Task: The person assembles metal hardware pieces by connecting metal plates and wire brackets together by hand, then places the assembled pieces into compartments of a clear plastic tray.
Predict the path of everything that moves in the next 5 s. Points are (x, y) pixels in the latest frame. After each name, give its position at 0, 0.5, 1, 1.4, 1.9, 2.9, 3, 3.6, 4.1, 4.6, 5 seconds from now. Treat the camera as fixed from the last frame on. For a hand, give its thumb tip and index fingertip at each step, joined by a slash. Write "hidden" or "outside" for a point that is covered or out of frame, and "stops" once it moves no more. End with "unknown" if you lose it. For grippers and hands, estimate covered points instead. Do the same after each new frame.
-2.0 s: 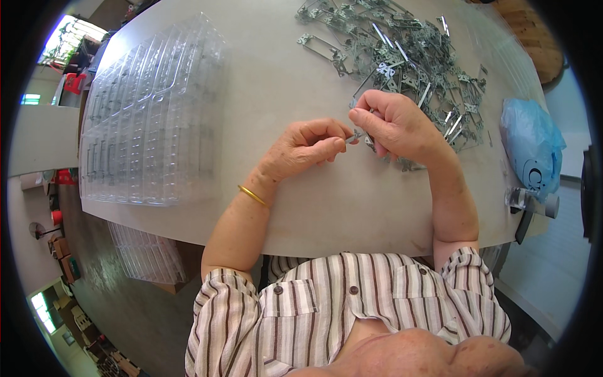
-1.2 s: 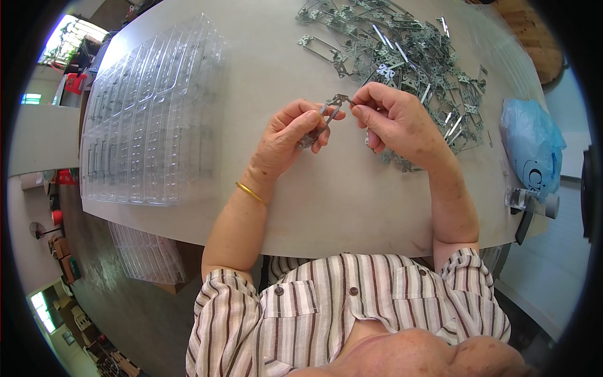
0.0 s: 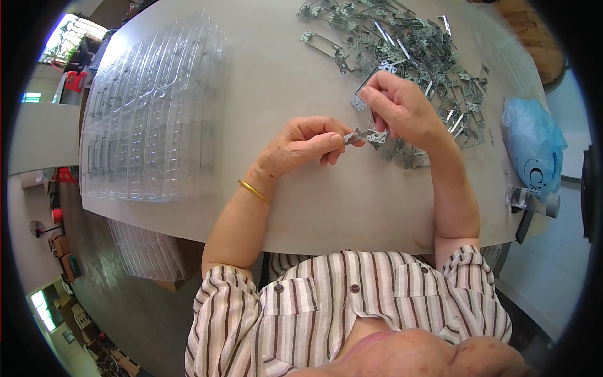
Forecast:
rectangular metal bracket: (343, 140) (325, 120) (324, 119) (331, 116) (350, 96) (294, 142) (291, 145) (292, 150) stops
thin metal rod tool: (371, 121) (364, 90) (345, 99) hidden hidden hidden hidden hidden hidden hidden hidden
left hand: (338, 135)/(346, 144) (311, 104)/(322, 120) (311, 106)/(322, 120) (327, 116)/(328, 115) (315, 85)/(329, 88) (285, 144)/(279, 143) (285, 150)/(279, 146) (333, 341)/(330, 376) (309, 349)/(325, 357) (390, 319)/(403, 305) (383, 339)/(396, 318)
right hand: (363, 95)/(368, 105) (358, 95)/(363, 91) (353, 100)/(357, 99) (361, 85)/(361, 90) (385, 64)/(377, 70) (322, 171)/(329, 169) (320, 198)/(327, 194) (322, 217)/(329, 212) (324, 221)/(330, 217) (323, 219)/(330, 215) (321, 225)/(329, 222)

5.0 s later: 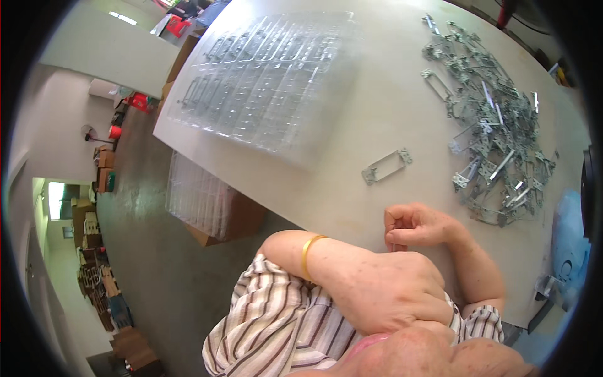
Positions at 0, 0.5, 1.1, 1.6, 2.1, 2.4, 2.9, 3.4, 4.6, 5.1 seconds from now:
rectangular metal bracket: (387, 167) (387, 167) (399, 158) (217, 102) (230, 86) (237, 91) (233, 97) hidden hidden hidden
rectangular metal bracket: (466, 138) (466, 138) (466, 138) (466, 138) (466, 138) (466, 138) (466, 138) (466, 138) (447, 130) (428, 153)
left hand: (418, 344)/(435, 328) (377, 165)/(380, 154) (380, 170)/(375, 169) (213, 98)/(211, 101) (227, 91)/(223, 97) (232, 92)/(227, 98) (231, 97)/(225, 100) (394, 159)/(395, 158) (441, 147)/(435, 132) (427, 146)/(433, 144)
right hand: (388, 236)/(395, 236) (388, 233)/(395, 234) (394, 234)/(401, 232) (396, 226)/(401, 226) (395, 226)/(400, 226) (395, 225)/(400, 226) (394, 232)/(399, 232) (380, 237)/(385, 238) (376, 243)/(379, 242) (399, 228)/(400, 227)

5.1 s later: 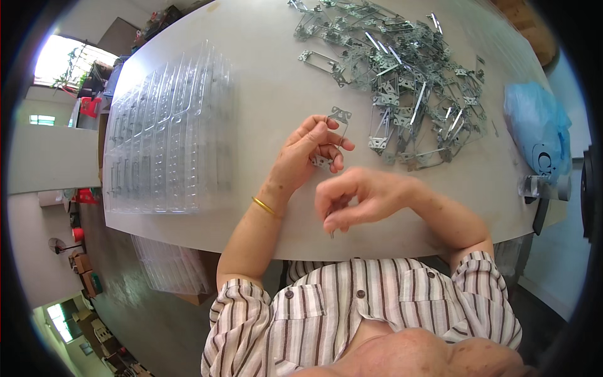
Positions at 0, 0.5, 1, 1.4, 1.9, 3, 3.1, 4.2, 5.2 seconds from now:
rectangular metal bracket: (331, 139) (331, 139) (348, 158) (348, 162) (349, 166) (349, 159) (350, 159) (338, 158) (338, 174)
thin metal rod tool: (333, 232) (379, 143) (365, 154) (369, 153) (383, 142) (367, 140) (368, 139) (385, 140) (380, 161)
left hand: (329, 131)/(336, 125) (344, 143)/(333, 128) (355, 167)/(349, 132) (343, 144)/(354, 152) (345, 147)/(352, 161) (351, 158)/(356, 166) (351, 159)/(356, 166) (336, 145)/(342, 158) (334, 158)/(335, 174)
right hand: (329, 226)/(333, 223) (391, 128)/(386, 128) (373, 146)/(373, 142) (378, 144)/(378, 140) (384, 150)/(390, 139) (373, 152)/(382, 153) (373, 150)/(381, 152) (386, 145)/(390, 137) (376, 161)/(374, 150)

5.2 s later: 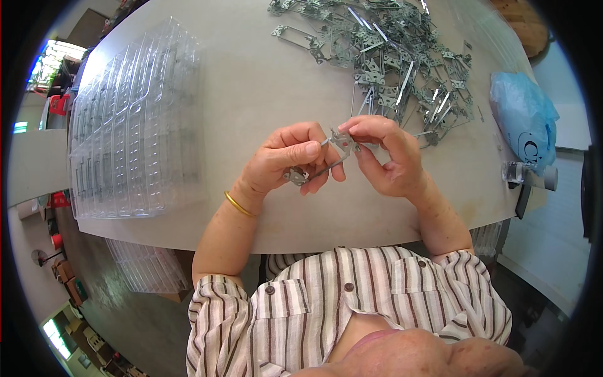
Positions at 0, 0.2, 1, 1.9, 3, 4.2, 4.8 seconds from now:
rectangular metal bracket: (318, 159) (322, 163) (334, 141) (308, 125) (325, 129) (324, 113) (286, 97)
thin metal rod tool: (365, 144) (353, 143) (348, 139) (341, 139) (373, 104) (354, 114) (328, 103)
left hand: (313, 141)/(315, 159) (310, 147)/(310, 165) (333, 155)/(328, 139) (298, 133)/(320, 95) (309, 116)/(314, 133) (313, 116)/(311, 128) (272, 106)/(277, 115)
right hand: (359, 144)/(358, 132) (354, 138)/(353, 130) (351, 142)/(357, 143) (344, 148)/(343, 147) (370, 116)/(375, 115) (357, 122)/(362, 128) (329, 117)/(333, 123)

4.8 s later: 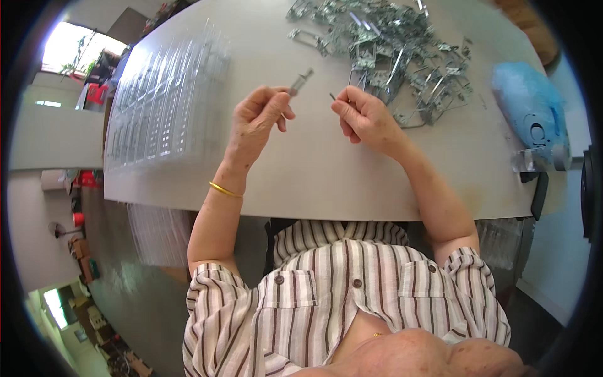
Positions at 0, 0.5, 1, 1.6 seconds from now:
rectangular metal bracket: (294, 90) (234, 157) (273, 143) (243, 189)
thin metal rod tool: (334, 97) (292, 120) (338, 103) (380, 72)
left hand: (282, 96)/(286, 106) (237, 166)/(241, 168) (275, 159)/(278, 158) (248, 201)/(253, 201)
right hand: (334, 109)/(339, 116) (294, 124)/(302, 121) (338, 111)/(344, 109) (379, 81)/(381, 78)

